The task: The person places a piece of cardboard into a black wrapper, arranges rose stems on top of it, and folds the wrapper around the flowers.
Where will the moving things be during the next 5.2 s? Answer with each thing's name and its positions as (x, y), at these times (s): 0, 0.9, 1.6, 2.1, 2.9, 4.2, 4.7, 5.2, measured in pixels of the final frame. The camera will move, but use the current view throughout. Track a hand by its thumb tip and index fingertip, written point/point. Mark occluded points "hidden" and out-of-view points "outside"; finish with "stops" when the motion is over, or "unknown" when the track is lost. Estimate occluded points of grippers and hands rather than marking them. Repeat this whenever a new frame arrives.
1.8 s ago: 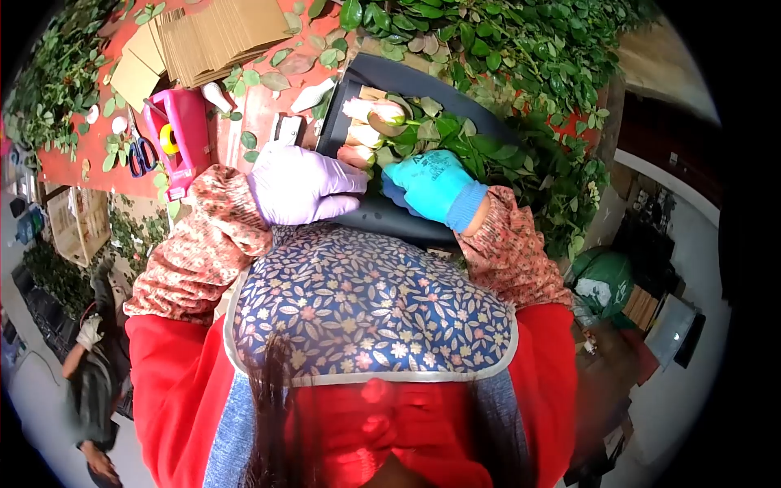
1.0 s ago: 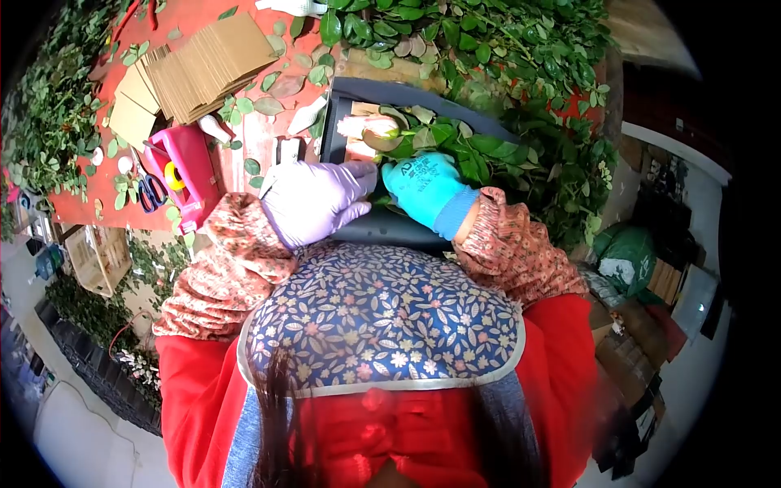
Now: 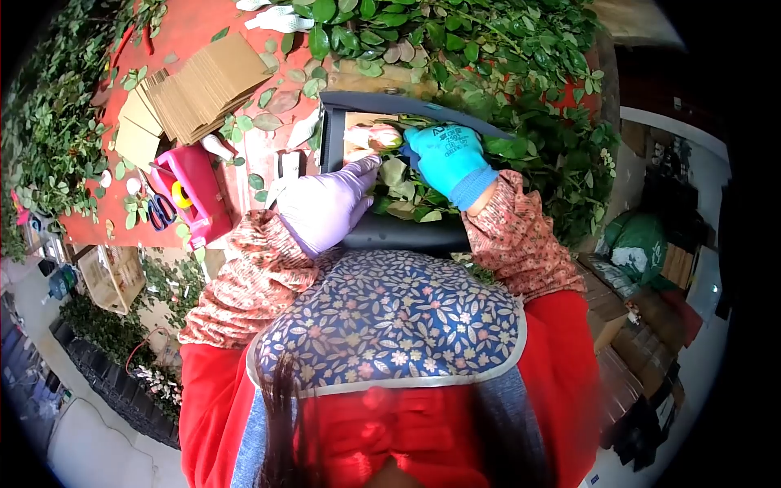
bunch of pink roses: (421, 168) (421, 171) (408, 170) (404, 166) (418, 160) (428, 159) (421, 151) (421, 151)
left hand: (363, 201)/(372, 173) (367, 189)/(375, 159) (364, 188)/(376, 161) (368, 161)/(380, 132) (369, 159)/(376, 125) (356, 152)/(365, 122) (316, 157)/(328, 134) (326, 179)/(330, 164)
right hand: (412, 149)/(417, 147) (421, 151)/(428, 142) (394, 130)/(388, 111) (400, 135)/(390, 112) (395, 135)/(392, 117) (477, 242)/(462, 219) (464, 234)/(465, 206) (479, 237)/(461, 216)

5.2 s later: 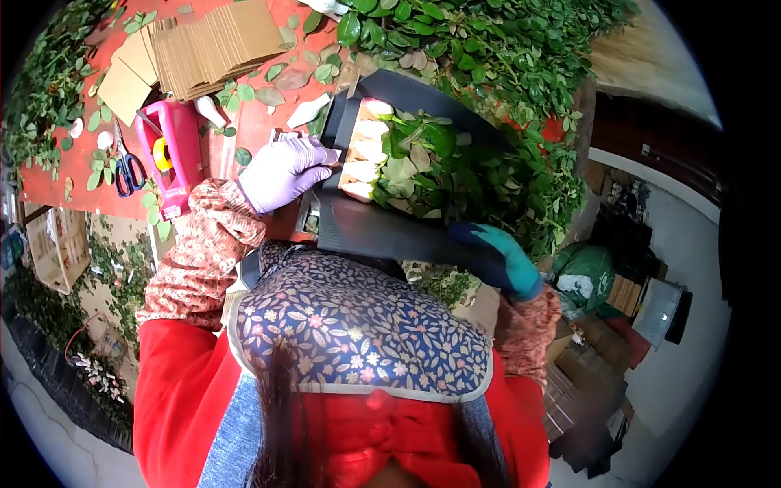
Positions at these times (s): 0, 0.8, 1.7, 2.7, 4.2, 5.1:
black corrugated wrapper: (390, 227) (388, 238) (395, 244) (395, 244) (424, 207) (423, 199)
bunch of pink roses: (421, 165) (417, 163) (423, 164) (428, 166) (444, 169) (528, 209)
left hand: (326, 174)/(334, 159) (330, 192)/(331, 172) (342, 185)/(342, 165) (371, 176)/(382, 155) (364, 166)/(377, 133) (366, 171)/(385, 159)
right hand: (469, 258)/(456, 235) (391, 208)/(396, 204) (386, 209)/(394, 207) (398, 168)/(401, 152) (480, 262)/(474, 238) (501, 183)/(512, 189)

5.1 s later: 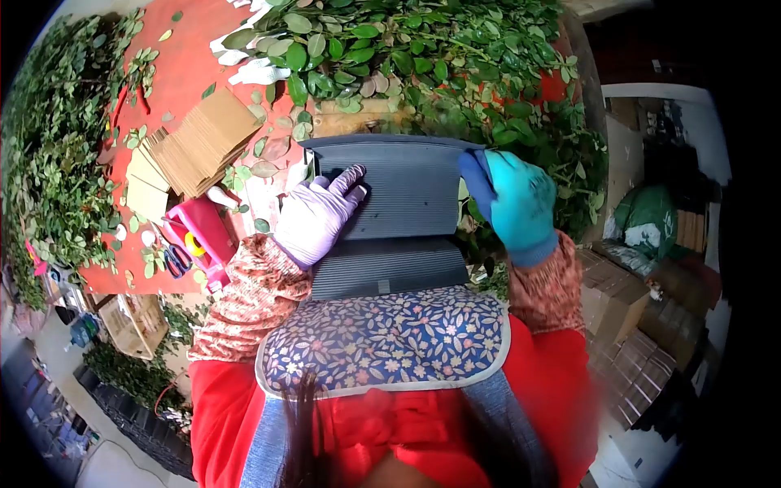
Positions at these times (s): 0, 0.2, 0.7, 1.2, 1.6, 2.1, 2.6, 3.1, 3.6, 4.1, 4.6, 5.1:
black corrugated wrapper: (390, 213) (383, 223) (370, 229) (402, 206) (395, 209) (390, 211) (373, 210) (380, 202) (384, 198) (396, 205) (331, 177) (309, 172)
left hand: (344, 205)/(359, 189) (346, 207)/(358, 189) (352, 204)/(356, 177) (346, 200)/(322, 168) (349, 200)/(307, 154) (347, 198)/(316, 154) (304, 184)/(307, 172) (326, 171)/(320, 167) (326, 167)/(322, 167) (328, 187)/(317, 158) (301, 182)/(285, 152) (285, 178)/(268, 147)
right hand: (459, 169)/(476, 169) (399, 194)/(391, 171) (377, 205)/(372, 168) (478, 171)/(476, 150) (467, 158)/(460, 131) (463, 162)/(462, 128) (456, 162)/(456, 132) (447, 159)/(451, 131) (464, 154)/(462, 131) (485, 150)/(466, 126) (460, 234)/(449, 220) (450, 195)/(452, 166)

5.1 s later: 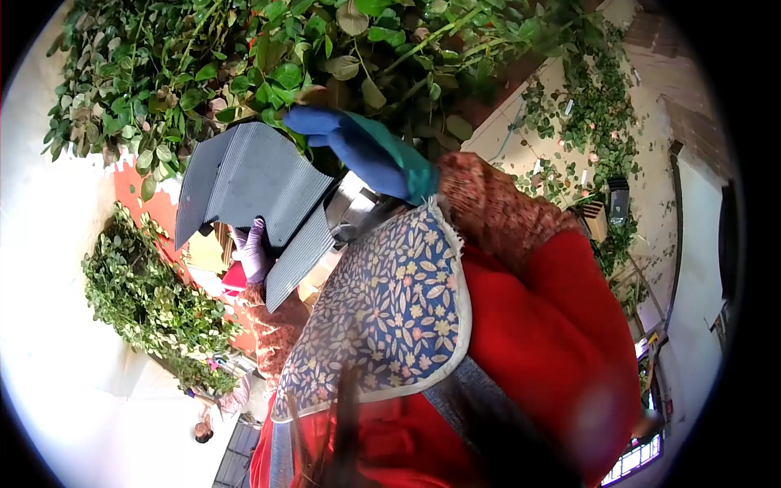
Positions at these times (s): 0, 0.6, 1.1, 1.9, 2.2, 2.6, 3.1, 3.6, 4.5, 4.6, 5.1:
black corrugated wrapper: (266, 201) (281, 199) (306, 201) (324, 221) (325, 222) (323, 213) (312, 196) (300, 222) (301, 214) (300, 214) (297, 219)
left hand: (258, 220)/(237, 205) (274, 221)/(245, 207) (286, 229)/(254, 212) (292, 241)/(262, 222) (293, 241)/(261, 224) (291, 235)/(259, 221) (285, 214)/(248, 211) (308, 225)/(264, 217) (291, 211)/(244, 210) (291, 209)/(242, 210) (228, 229)/(224, 231)
right hand: (325, 150)/(299, 124) (323, 169)/(291, 126) (337, 171)/(306, 126) (273, 71)/(247, 59) (250, 98)/(226, 88) (232, 114)/(215, 96) (268, 209)/(223, 193) (302, 236)/(266, 227) (300, 223)/(261, 210) (300, 222)/(262, 208) (300, 223)/(265, 205)

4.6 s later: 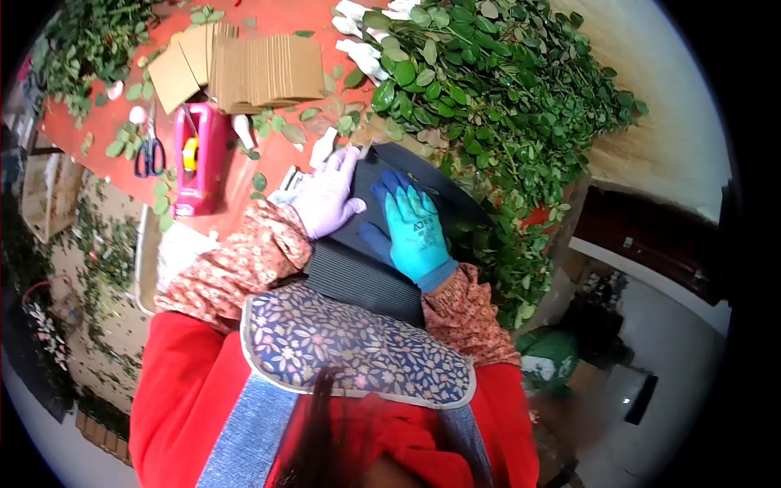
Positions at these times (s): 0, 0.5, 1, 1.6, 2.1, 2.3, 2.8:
black corrugated wrapper: (376, 226) (375, 226) (387, 233) (398, 239) (393, 231) (390, 232) (385, 236)
brown cardboard piece: hidden hidden (249, 65) (375, 204) stops
left hand: (359, 204)/(352, 148) (327, 124)/(308, 108) (271, 72)/(261, 60) (362, 206)/(355, 198) (350, 186)/(337, 173) (354, 192)/(342, 185) (352, 191)/(339, 189)
right hand: (371, 228)/(381, 187) (370, 228)/(380, 188) (376, 228)/(382, 188) (415, 219)/(413, 195) (361, 240)/(371, 196) (362, 242)/(371, 198) (369, 242)/(375, 195)

